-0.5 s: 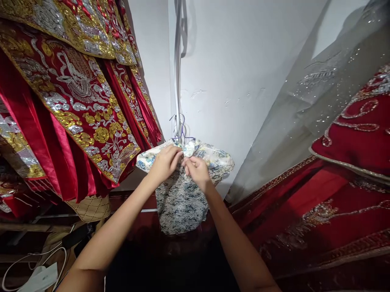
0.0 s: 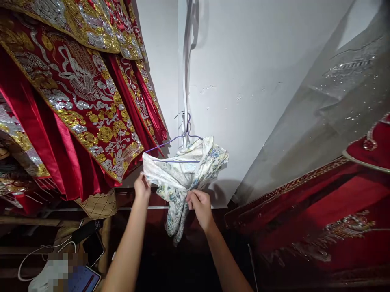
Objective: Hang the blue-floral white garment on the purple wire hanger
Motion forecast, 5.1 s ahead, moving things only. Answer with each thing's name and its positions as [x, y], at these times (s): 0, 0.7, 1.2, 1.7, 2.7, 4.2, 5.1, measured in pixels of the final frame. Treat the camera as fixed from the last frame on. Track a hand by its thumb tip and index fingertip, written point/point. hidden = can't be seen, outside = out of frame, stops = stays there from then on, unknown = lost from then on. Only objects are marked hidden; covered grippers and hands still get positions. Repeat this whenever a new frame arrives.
blue-floral white garment: [182, 180] [192, 221] [183, 208] [183, 194] [199, 196] [145, 205] [186, 189]
purple wire hanger: [180, 144] [180, 144] [180, 144] [180, 144] [188, 141] [150, 156] [185, 150]
left hand: [144, 171]/[145, 174] [188, 196]/[191, 186] [161, 202]/[157, 211] [154, 170]/[152, 175] [165, 151]/[168, 146] [147, 137]/[138, 148] [182, 140]/[180, 146]
right hand: [190, 193]/[190, 203] [190, 203]/[188, 201] [200, 168]/[193, 164] [212, 169]/[207, 168] unknown

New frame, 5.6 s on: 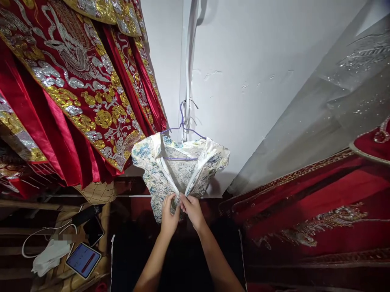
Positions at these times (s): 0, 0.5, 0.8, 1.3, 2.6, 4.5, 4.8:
blue-floral white garment: [180, 174] [189, 177] [190, 178] [186, 182] [178, 216] [189, 186] [192, 178]
purple wire hanger: [182, 136] [182, 136] [182, 136] [182, 136] [182, 136] [184, 133] [179, 122]
left hand: [178, 204]/[177, 196] [183, 206]/[185, 208] [190, 206]/[190, 209] [184, 149]/[188, 145] [175, 192]/[179, 192] [151, 139]/[153, 138] [170, 125]/[170, 125]

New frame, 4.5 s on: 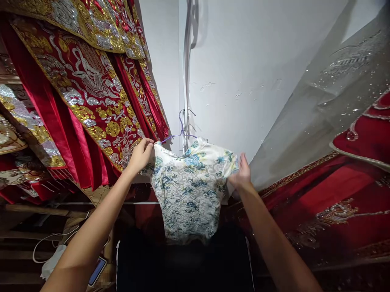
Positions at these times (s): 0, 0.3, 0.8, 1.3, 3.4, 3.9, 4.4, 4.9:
blue-floral white garment: [189, 187] [191, 178] [159, 204] [155, 213] [178, 174] [178, 180] [189, 174] [189, 174]
purple wire hanger: [183, 138] [178, 128] [158, 156] [162, 178] [187, 136] stops
left hand: [153, 144]/[156, 143] [170, 131]/[170, 131] [166, 151]/[165, 154] [164, 169]/[169, 165] [181, 180]/[179, 182] [177, 182]/[178, 183] [188, 198]/[188, 201] [189, 195]/[189, 197]
right hand: [231, 150]/[221, 151] [230, 136]/[219, 141] [200, 171]/[192, 161] [207, 177]/[213, 186] [185, 189]/[186, 193] [185, 191]/[186, 195] [191, 193]/[192, 196] [195, 139]/[197, 142]

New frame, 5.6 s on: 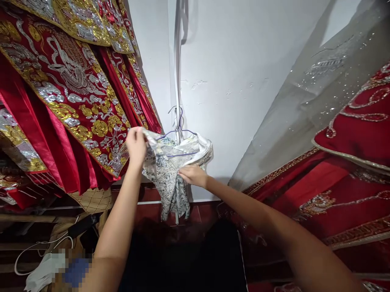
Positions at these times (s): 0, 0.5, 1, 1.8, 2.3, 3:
blue-floral white garment: [174, 169] [186, 179] [179, 205] [164, 207] [172, 185] [184, 189]
left hand: [141, 129]/[144, 132] [165, 174]/[163, 175] [180, 176]/[183, 174] [143, 196]/[135, 205] [138, 164]/[136, 167] [136, 155]/[136, 157]
right hand: [179, 174]/[181, 177] [176, 191]/[180, 192] [181, 165]/[171, 180] [184, 161]/[184, 164] [199, 163]/[203, 168] [200, 165]/[201, 168]

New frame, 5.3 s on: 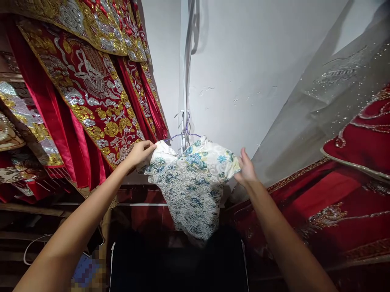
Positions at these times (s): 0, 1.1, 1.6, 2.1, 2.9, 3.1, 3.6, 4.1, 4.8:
blue-floral white garment: [192, 185] [141, 227] [182, 181] [183, 178] [185, 174] [188, 178] [181, 180] [174, 172] [191, 206]
purple wire hanger: [185, 138] [149, 172] [180, 132] [179, 141] stops
left hand: [158, 145]/[156, 149] [173, 158]/[180, 153] [150, 181]/[152, 176] unknown
right hand: [231, 149]/[220, 154] [199, 157]/[198, 161] [231, 140]/[229, 143] [194, 186]/[192, 190] [178, 199]/[177, 206] [183, 168]/[180, 172] [184, 150]/[181, 156] [183, 181]/[182, 188] unknown

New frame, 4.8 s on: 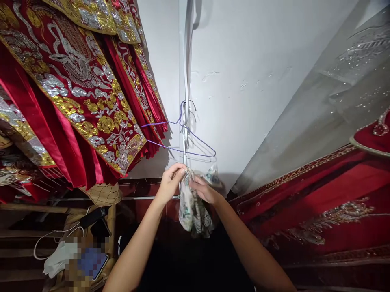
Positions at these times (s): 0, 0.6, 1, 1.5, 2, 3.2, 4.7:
blue-floral white garment: [196, 204] [180, 193] [180, 188] [198, 173] [192, 180] [186, 181] [193, 175]
purple wire hanger: [180, 136] [180, 136] [191, 140] [187, 134] [183, 131] [211, 134] [190, 140]
left hand: [185, 171]/[187, 171] [152, 183]/[154, 183] [155, 150]/[160, 143] [152, 140]/[153, 136] [155, 139]/[155, 141] unknown

